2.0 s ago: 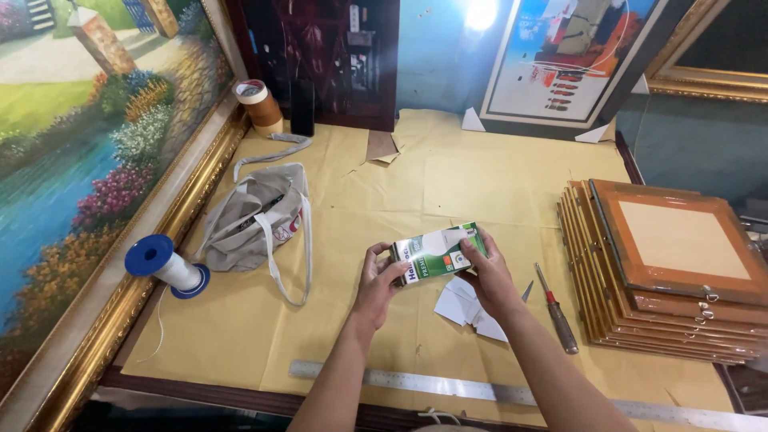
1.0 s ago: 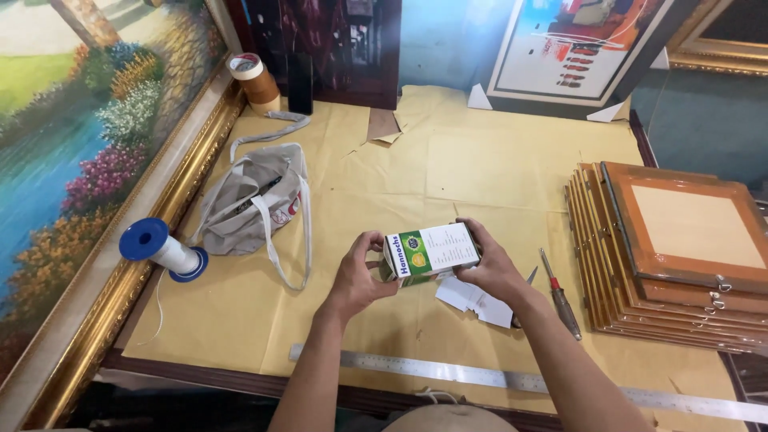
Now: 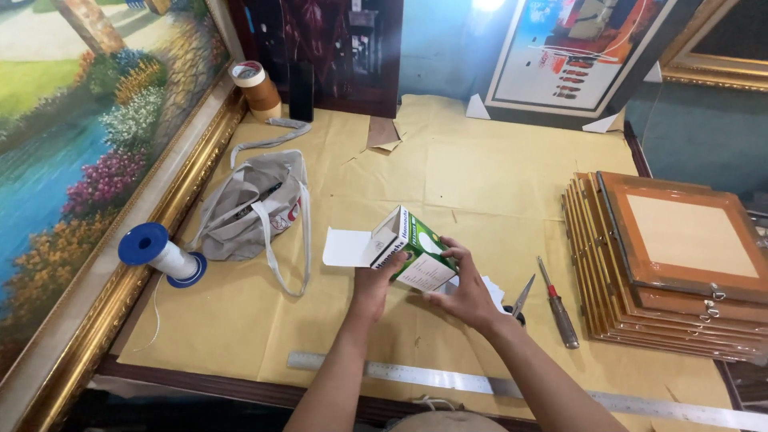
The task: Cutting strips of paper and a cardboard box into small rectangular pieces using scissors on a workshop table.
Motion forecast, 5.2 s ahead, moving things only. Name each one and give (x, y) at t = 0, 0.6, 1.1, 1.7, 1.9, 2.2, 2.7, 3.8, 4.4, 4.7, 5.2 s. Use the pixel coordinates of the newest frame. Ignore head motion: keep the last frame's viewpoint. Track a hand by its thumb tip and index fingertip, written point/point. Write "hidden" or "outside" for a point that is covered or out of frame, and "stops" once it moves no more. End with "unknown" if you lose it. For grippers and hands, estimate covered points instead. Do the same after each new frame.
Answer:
green and white light bulb box: (410, 250) (395, 236) (399, 237) (390, 238) (391, 238) (381, 242) (399, 244) (390, 225) (387, 228) (306, 226) (419, 250)
left hand: (410, 250)/(386, 232) (374, 217)/(398, 232) (401, 214)/(366, 232) (400, 219)/(368, 231) (402, 217)/(368, 231) (379, 214)/(368, 233) (407, 224)/(410, 236) (380, 205)/(373, 225) (371, 207)/(365, 234) (295, 212)/(296, 230) (412, 231)/(415, 235)
right hand: (425, 292)/(446, 254) (415, 284)/(440, 224) (420, 267)/(441, 234) (416, 262)/(428, 245) (427, 265)/(427, 250) (442, 259)/(446, 233) (419, 250)/(432, 237) (405, 270)/(419, 266) (419, 255)/(433, 264) (478, 239)/(477, 247) (420, 248)/(434, 238)

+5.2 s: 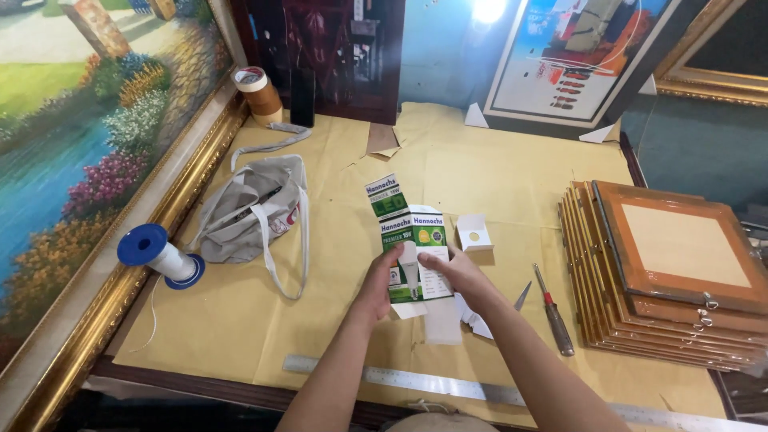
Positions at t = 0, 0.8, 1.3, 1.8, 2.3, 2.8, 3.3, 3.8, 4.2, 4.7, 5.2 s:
green and white light bulb box: (415, 256) (401, 252) (424, 248) (415, 234) (414, 236) (410, 243) stops
black-handled scissors: (521, 300) (521, 300) (521, 300) (527, 306) (528, 314) (501, 276) (436, 305) (445, 307) (437, 299) (430, 289) (437, 291)
left hand: (409, 237)/(412, 241) (404, 233)/(384, 241) (411, 253)/(406, 250) (429, 265)/(382, 233) (416, 279)/(412, 232) (393, 284)/(400, 252) (400, 280)/(401, 253) (405, 270)/(407, 256) stops
right hand: (416, 254)/(431, 244) (401, 285)/(413, 229) (442, 258)/(442, 255) (515, 309)/(520, 309) (515, 326)/(529, 320) (489, 285)/(500, 288) (437, 293)/(431, 298) (433, 302)/(429, 304) (434, 290)/(426, 300) (425, 279)/(423, 289) (422, 276)/(421, 284)

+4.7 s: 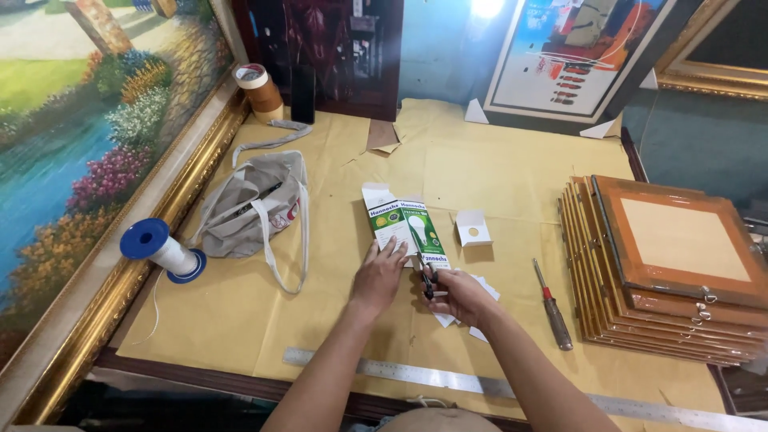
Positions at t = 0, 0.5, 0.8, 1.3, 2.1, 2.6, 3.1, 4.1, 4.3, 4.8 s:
green and white light bulb box: (406, 233) (404, 232) (409, 232) (412, 235) (414, 237) (413, 242) (385, 232) (362, 235) (363, 234) (331, 228)
black-handled scissors: (425, 270) (429, 270) (429, 267) (430, 262) (431, 252) (432, 245) (432, 227) (430, 235) (442, 230) (398, 274)
left hand: (404, 259)/(406, 248) (400, 255)/(406, 249) (404, 260)/(408, 252) (407, 263)/(414, 254) (411, 265)/(419, 264) (406, 270)/(413, 268) (345, 258)/(352, 252) (323, 252)/(357, 241) (371, 251)/(370, 261) (350, 241)/(356, 254)
right hand: (424, 269)/(422, 279) (421, 266)/(420, 274) (422, 263)/(420, 268) (423, 259)/(422, 262) (425, 247)/(425, 250) (429, 239)/(429, 245) (418, 231)/(425, 226) (418, 245)/(432, 230) (426, 236)/(443, 229) (400, 278)/(398, 291)

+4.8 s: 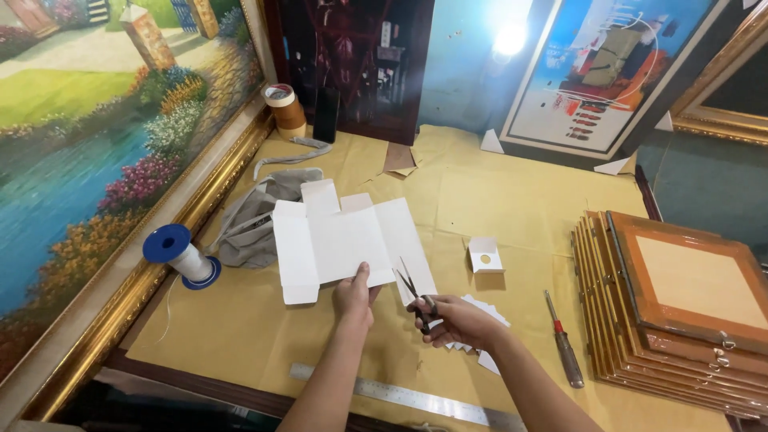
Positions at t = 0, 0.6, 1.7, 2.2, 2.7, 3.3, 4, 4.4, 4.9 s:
green and white light bulb box: (348, 246) (367, 245) (380, 253) (390, 249) (390, 255) (385, 260) (379, 255) (392, 249) (386, 242)
black-handled scissors: (415, 296) (419, 292) (428, 289) (431, 281) (432, 271) (434, 277) (434, 266) (458, 237) (438, 262)
left hand: (365, 260)/(370, 273) (384, 264)/(382, 281) (395, 270)/(381, 281) (402, 273)/(386, 277) (407, 275)/(393, 280) (406, 279)/(393, 284) (408, 279)/(399, 287) (397, 295)/(396, 289) (391, 263)/(382, 268)
right hand: (415, 301)/(410, 314) (413, 294)/(415, 305) (420, 287)/(421, 294) (424, 281)/(425, 287) (426, 271)/(424, 278) (426, 276)/(424, 289) (428, 260)/(428, 269) (441, 253)/(460, 242) (420, 264)/(435, 259)

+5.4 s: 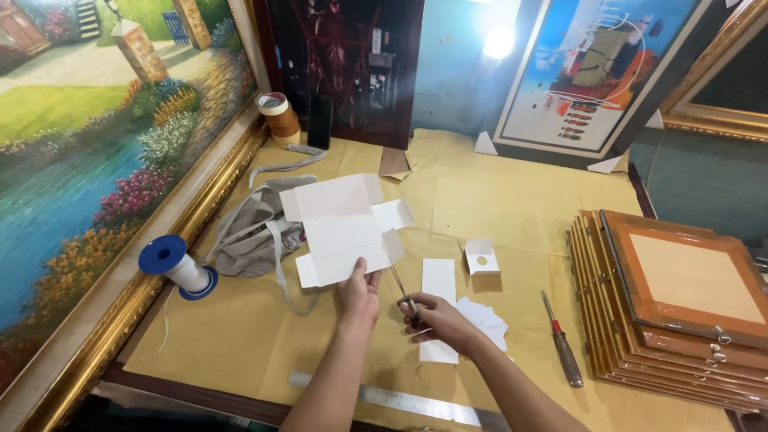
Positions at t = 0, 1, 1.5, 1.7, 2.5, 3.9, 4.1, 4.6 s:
green and white light bulb box: (342, 230) (357, 246) (366, 258) (366, 264) (377, 258) (381, 254) (386, 254) (388, 257)
black-handled scissors: (407, 300) (410, 303) (416, 313) (413, 318) (419, 290) (422, 267) (427, 261) (431, 264)
left hand: (362, 253)/(350, 254) (376, 277)/(363, 280) (382, 289)/(367, 292) (380, 291)/(365, 295) (391, 289)/(372, 289) (397, 276)/(376, 283) (401, 277)/(382, 284) (404, 275)/(385, 282)
right hand: (399, 303)/(398, 304) (400, 304)/(399, 306) (404, 312)/(403, 313) (399, 317)/(398, 317) (407, 286)/(404, 292) (417, 261)/(411, 274) (421, 257)/(415, 270) (422, 253)/(415, 268)

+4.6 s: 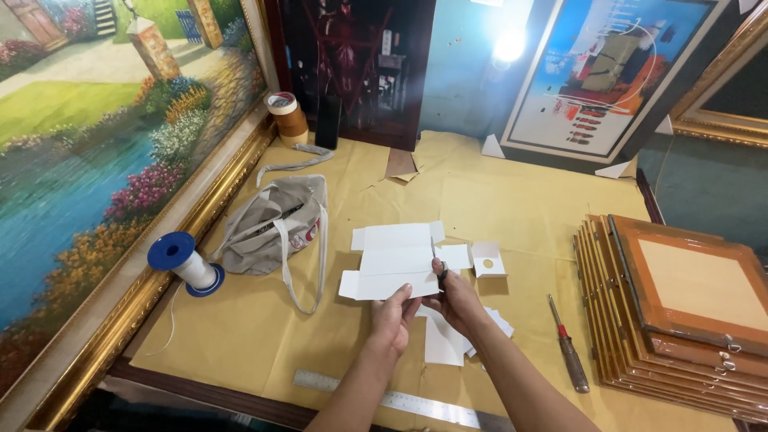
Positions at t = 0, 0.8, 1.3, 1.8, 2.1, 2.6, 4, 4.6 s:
green and white light bulb box: (397, 259) (399, 266) (377, 268) (387, 270) (387, 271) (390, 286) (362, 259) (361, 266)
black-handled scissors: (439, 266) (442, 263) (419, 277) (430, 270) (432, 268) (447, 258) (430, 307) (422, 316)
left hand: (413, 277)/(393, 284) (410, 270)/(410, 287) (383, 279)/(383, 290) (390, 287)/(390, 303) (390, 289)/(387, 296) (363, 311)/(364, 290) (371, 273)/(362, 275) (363, 282)/(362, 278)
right hand: (431, 256)/(423, 270) (438, 239)/(430, 262) (411, 260)/(403, 280) (423, 259)/(418, 269) (424, 255)/(420, 269) (428, 268)/(446, 256) (422, 309)/(419, 315) (416, 322)/(410, 322)

